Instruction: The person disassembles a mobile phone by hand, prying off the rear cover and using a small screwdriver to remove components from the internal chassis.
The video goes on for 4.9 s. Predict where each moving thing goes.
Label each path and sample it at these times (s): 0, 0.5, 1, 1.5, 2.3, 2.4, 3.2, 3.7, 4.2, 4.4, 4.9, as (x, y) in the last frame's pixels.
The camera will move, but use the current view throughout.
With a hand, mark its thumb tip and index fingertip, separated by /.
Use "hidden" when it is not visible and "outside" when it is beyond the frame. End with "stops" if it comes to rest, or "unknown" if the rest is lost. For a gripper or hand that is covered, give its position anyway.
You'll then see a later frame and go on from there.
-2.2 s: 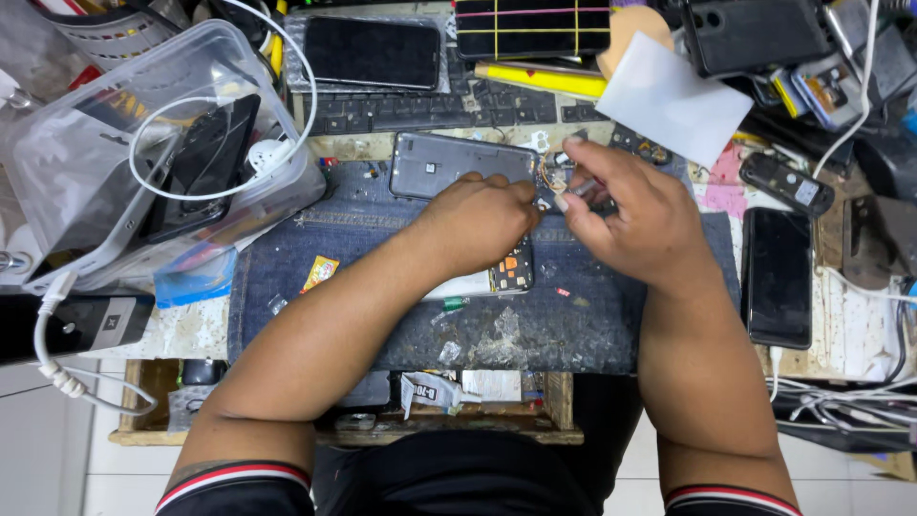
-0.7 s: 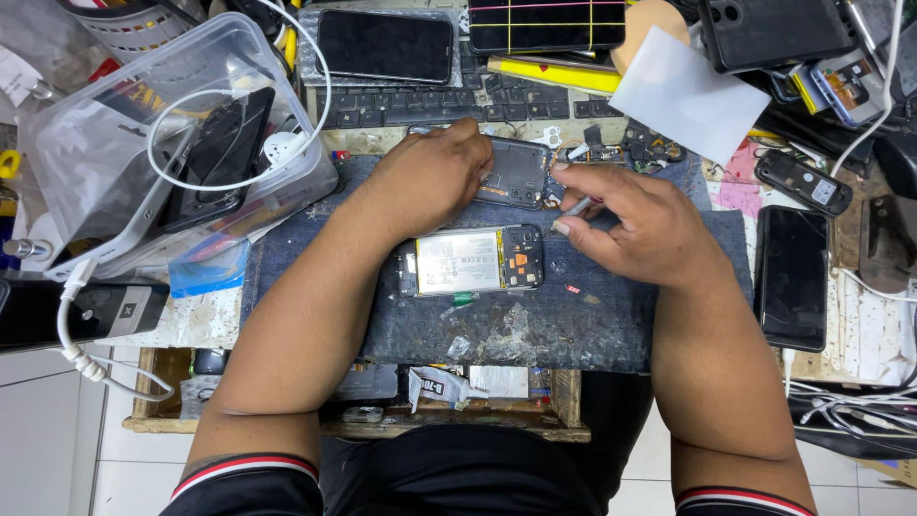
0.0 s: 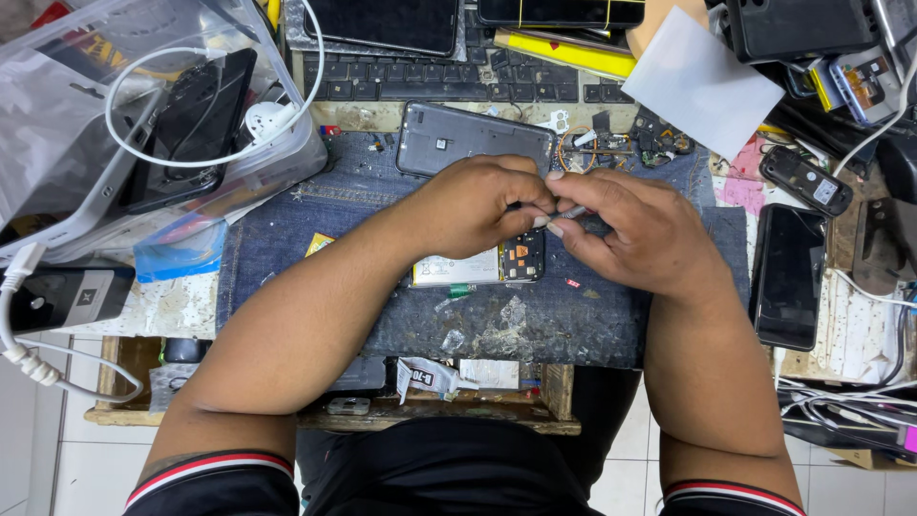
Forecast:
small gray screwdriver: (576, 215) (565, 220) (553, 228) (572, 215) (569, 213) (571, 214) (593, 201) (563, 218) (552, 222) (547, 224) (535, 230)
left hand: (536, 225)/(547, 212) (540, 237)/(553, 223) (549, 248)/(553, 218) (561, 246)/(555, 219) (554, 245)/(548, 220) (544, 241)/(549, 218) (511, 205)/(514, 205) (480, 174)/(493, 168) (538, 242)/(554, 224) (534, 240)/(548, 231) (539, 256)/(540, 220)
right hand: (550, 227)/(555, 179) (542, 238)/(551, 186) (546, 245)/(539, 191) (557, 233)/(558, 179) (547, 230)/(553, 169) (553, 227)/(556, 169) (572, 205)/(594, 154) (546, 231)/(545, 183) (529, 237)/(536, 177) (529, 236)/(533, 188) (536, 241)/(528, 203)

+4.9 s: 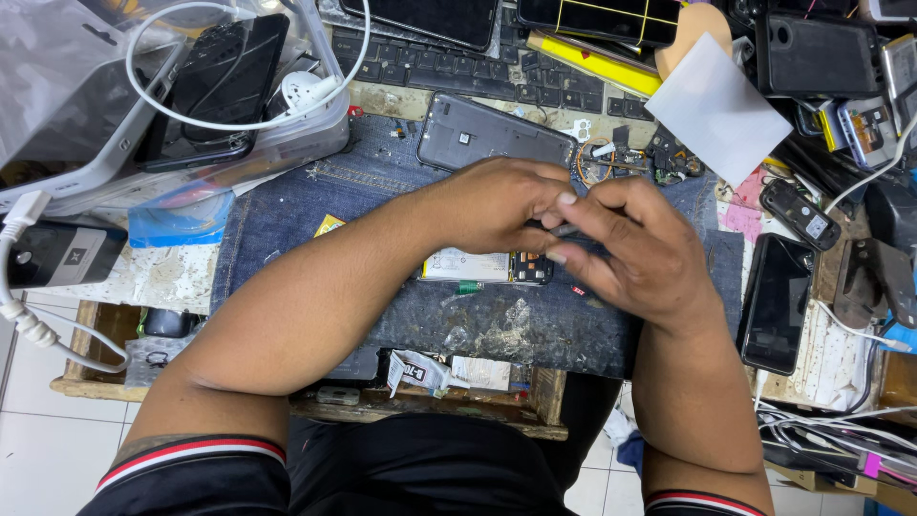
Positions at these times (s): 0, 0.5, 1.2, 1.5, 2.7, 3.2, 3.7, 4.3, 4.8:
small gray screwdriver: (563, 229) (561, 231) (571, 226) (576, 221) (618, 202) (623, 199) (625, 200) (638, 191) (620, 202)
left hand: (557, 256)/(561, 221) (551, 249)/(559, 222) (551, 247)/(550, 219) (550, 244)/(555, 220) (541, 236)/(536, 234) (542, 243)/(539, 229) (542, 243)/(539, 226) (505, 167)/(511, 150) (492, 160)/(499, 151)
right hand: (561, 241)/(562, 202) (561, 239)/(560, 202) (565, 235)/(564, 192) (559, 240)/(573, 175) (599, 212)/(620, 154) (601, 209)/(626, 150) (603, 211)/(632, 153) (617, 203)/(654, 145) (601, 211)/(635, 157)

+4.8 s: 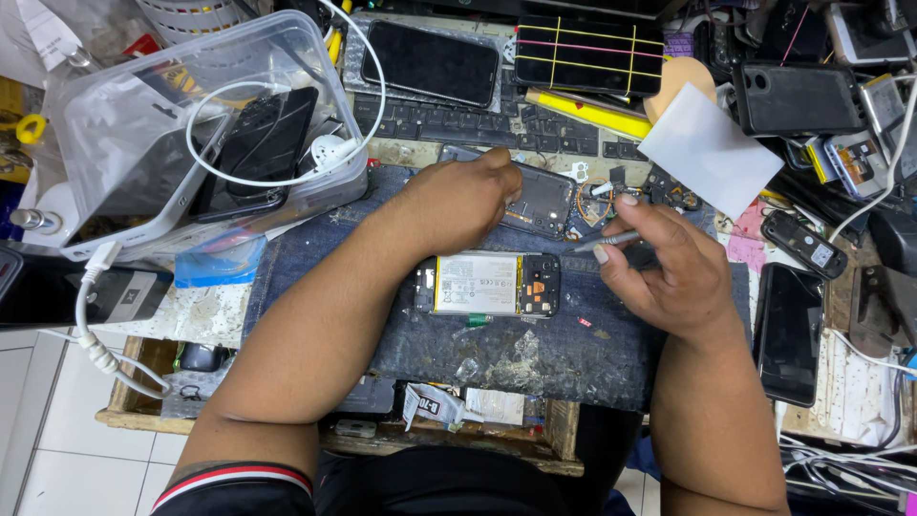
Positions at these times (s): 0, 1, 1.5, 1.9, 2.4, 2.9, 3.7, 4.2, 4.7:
small gray screwdriver: (616, 239) (555, 272) (555, 272) (553, 272) (551, 272) (549, 271) (555, 272) (610, 250) (586, 267)
left hand: (500, 205)/(506, 196) (528, 285)/(538, 278) (531, 285)/(533, 279) (531, 289)/(536, 277) (537, 295)/(554, 275) (540, 298)/(544, 270) (516, 286)/(545, 270) (521, 254)/(519, 249) (523, 239)/(543, 227)
right hand: (601, 248)/(625, 200) (547, 280)/(549, 243) (537, 281)/(548, 247) (531, 293)/(530, 257) (561, 280)/(548, 249) (549, 286)/(539, 248) (547, 282)/(549, 240) (585, 261)/(604, 217) (570, 281)/(570, 241)

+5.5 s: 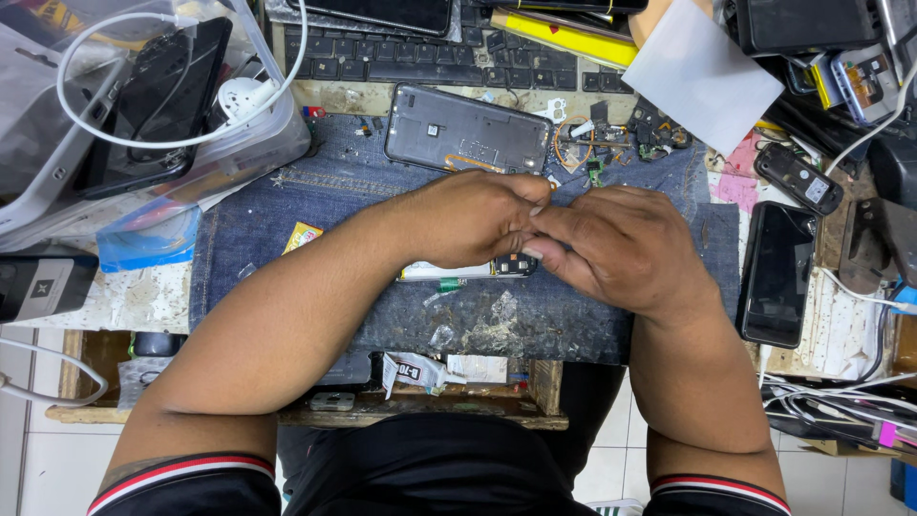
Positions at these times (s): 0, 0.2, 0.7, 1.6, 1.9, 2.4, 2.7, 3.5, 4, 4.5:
left hand: (534, 250)/(536, 240) (533, 250)/(542, 232) (526, 249)/(546, 238) (521, 243)/(539, 216) (536, 249)/(552, 226) (529, 242)/(557, 216) (535, 242)/(560, 219) (483, 225)/(507, 194) (496, 241)/(515, 218) (512, 251)/(531, 229)
right hand: (524, 248)/(542, 221) (535, 244)/(539, 219) (524, 247)/(540, 222) (526, 248)/(520, 201) (547, 247)/(531, 206) (552, 244)/(540, 203) (554, 244)/(543, 207) (525, 236)/(505, 196) (536, 229)/(521, 174) (566, 229)/(568, 189)

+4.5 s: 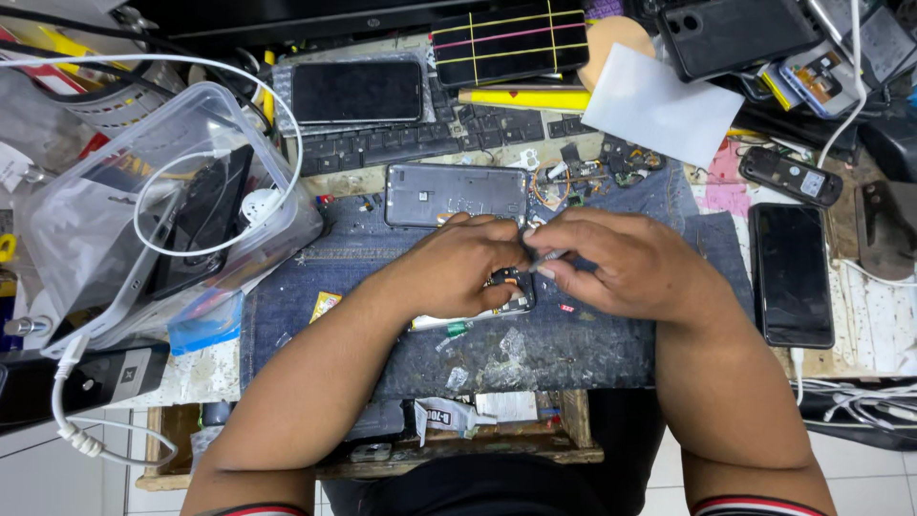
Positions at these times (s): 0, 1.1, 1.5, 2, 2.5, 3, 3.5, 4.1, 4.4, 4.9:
left hand: (509, 295)/(523, 272) (492, 283)/(507, 273) (496, 332)/(504, 318) (498, 330)/(498, 308) (496, 333)/(493, 306) (494, 335)/(491, 307) (498, 335)/(499, 314) (548, 284)/(559, 258) (550, 282)/(546, 253) (529, 284)/(524, 259)
right hand: (544, 270)/(535, 236) (507, 320)/(518, 306) (503, 335)/(490, 319) (503, 337)/(485, 317) (497, 333)/(474, 322) (497, 337)/(481, 317) (503, 332)/(482, 323) (514, 240)/(506, 218) (548, 240)/(538, 220) (551, 242)/(537, 226)

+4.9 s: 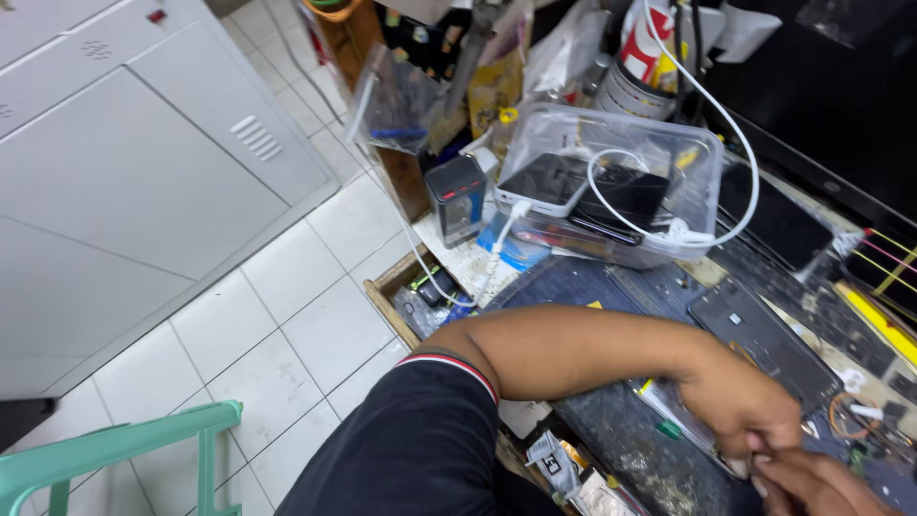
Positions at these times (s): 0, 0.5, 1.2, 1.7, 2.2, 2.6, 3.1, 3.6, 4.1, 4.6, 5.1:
small gray screwdriver: hidden (768, 502) (779, 499) outside outside outside outside outside outside outside (817, 504)
opened phone chassis with exposed battery: (676, 413) (676, 413) (676, 413) (730, 426) (727, 424) (724, 421) (750, 434) (741, 420) (732, 416) (740, 433) (740, 433)
left hand: (734, 484)/(750, 464) (698, 466)/(731, 485) (689, 459)/(720, 471) (702, 476)/(695, 472) (707, 492)/(701, 478) (709, 491)/(707, 478) (735, 471)/(741, 475) (731, 496)/(744, 496) (731, 505)/(745, 505) (757, 382)/(791, 387) (762, 441)/(784, 437)
right hand: (760, 474)/(765, 451) (748, 508)/(772, 485) (769, 506)/(785, 487) outside/(853, 503) outside/(842, 507) outside/(845, 508) outside/(845, 506) outside/(844, 504) outside/(849, 507) outside/(856, 502) (801, 506)/(821, 489)

